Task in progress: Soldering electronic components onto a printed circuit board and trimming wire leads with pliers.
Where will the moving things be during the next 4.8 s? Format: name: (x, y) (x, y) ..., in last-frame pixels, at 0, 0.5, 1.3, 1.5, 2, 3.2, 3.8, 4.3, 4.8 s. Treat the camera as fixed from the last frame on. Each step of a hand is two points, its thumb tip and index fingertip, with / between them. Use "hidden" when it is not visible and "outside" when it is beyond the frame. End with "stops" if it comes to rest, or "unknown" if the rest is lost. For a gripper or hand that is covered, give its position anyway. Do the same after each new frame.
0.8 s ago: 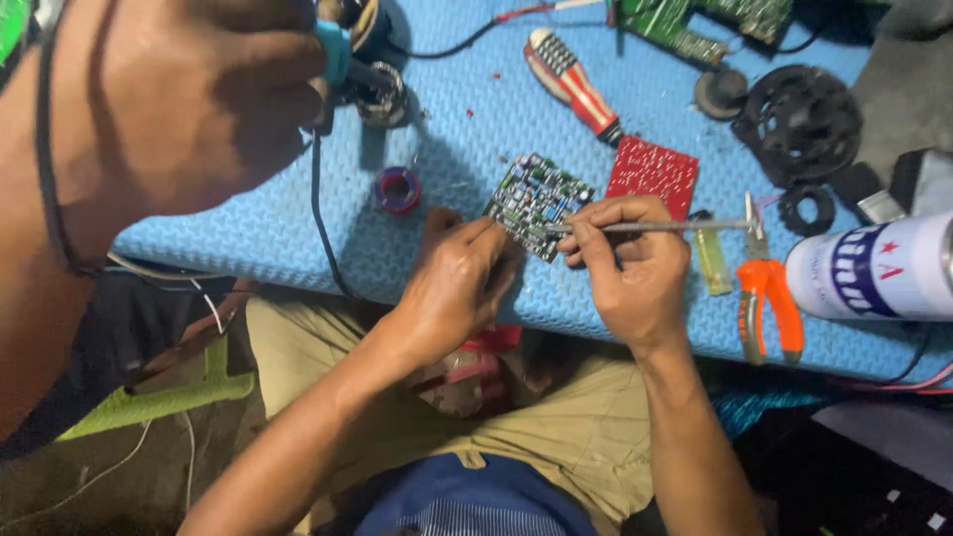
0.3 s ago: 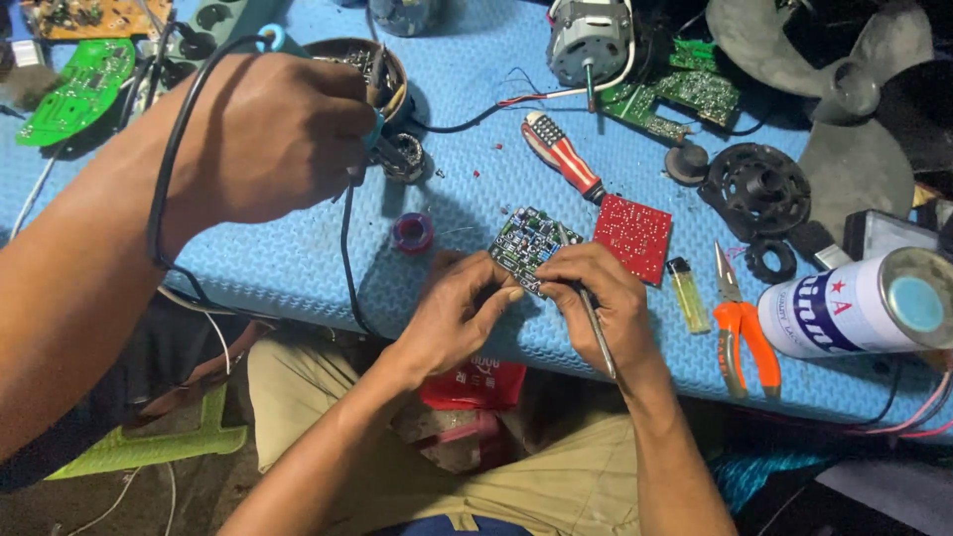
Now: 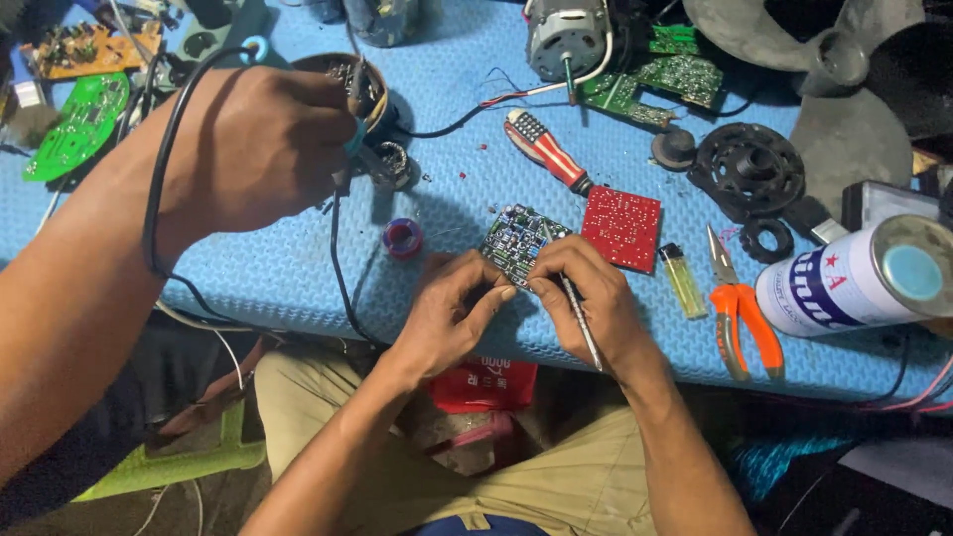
long thin metal probe tool: (581, 319) (575, 319) (622, 276) (615, 261) (591, 243) (593, 235) (592, 238) (584, 244) (598, 244)
right hand: (532, 275)/(532, 279) (534, 274)/(537, 282) (571, 251)/(559, 256) (569, 260)/(555, 254) (541, 259)/(551, 256) (544, 258)/(552, 255) (542, 260)/(549, 259) (534, 264)/(542, 264) (542, 258)/(548, 261)

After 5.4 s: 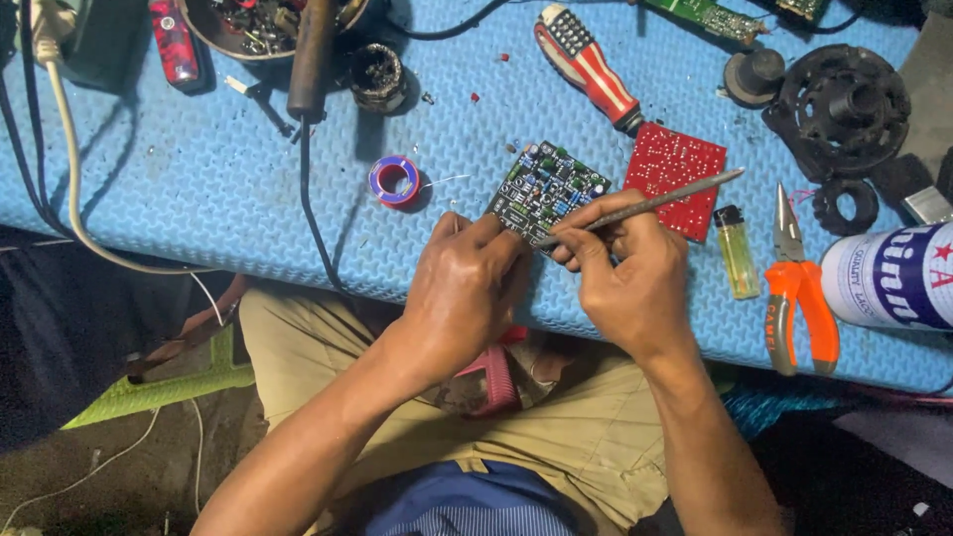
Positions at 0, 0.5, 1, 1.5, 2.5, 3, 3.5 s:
long thin metal probe tool: (640, 207) (653, 201) (648, 209) (651, 201) (648, 204) (651, 196) (656, 197)
left hand: (518, 257)/(520, 264) (518, 258)/(519, 263) (518, 257)/(520, 264) (519, 259)/(519, 261) (505, 260)/(506, 249) (511, 243)/(512, 240) (514, 245)/(509, 236)
right hand: (567, 222)/(579, 226) (574, 215)/(585, 222) (570, 219)/(582, 224) (580, 216)/(591, 217) (576, 218)/(588, 220) (573, 219)/(588, 219) (588, 212)/(601, 213)

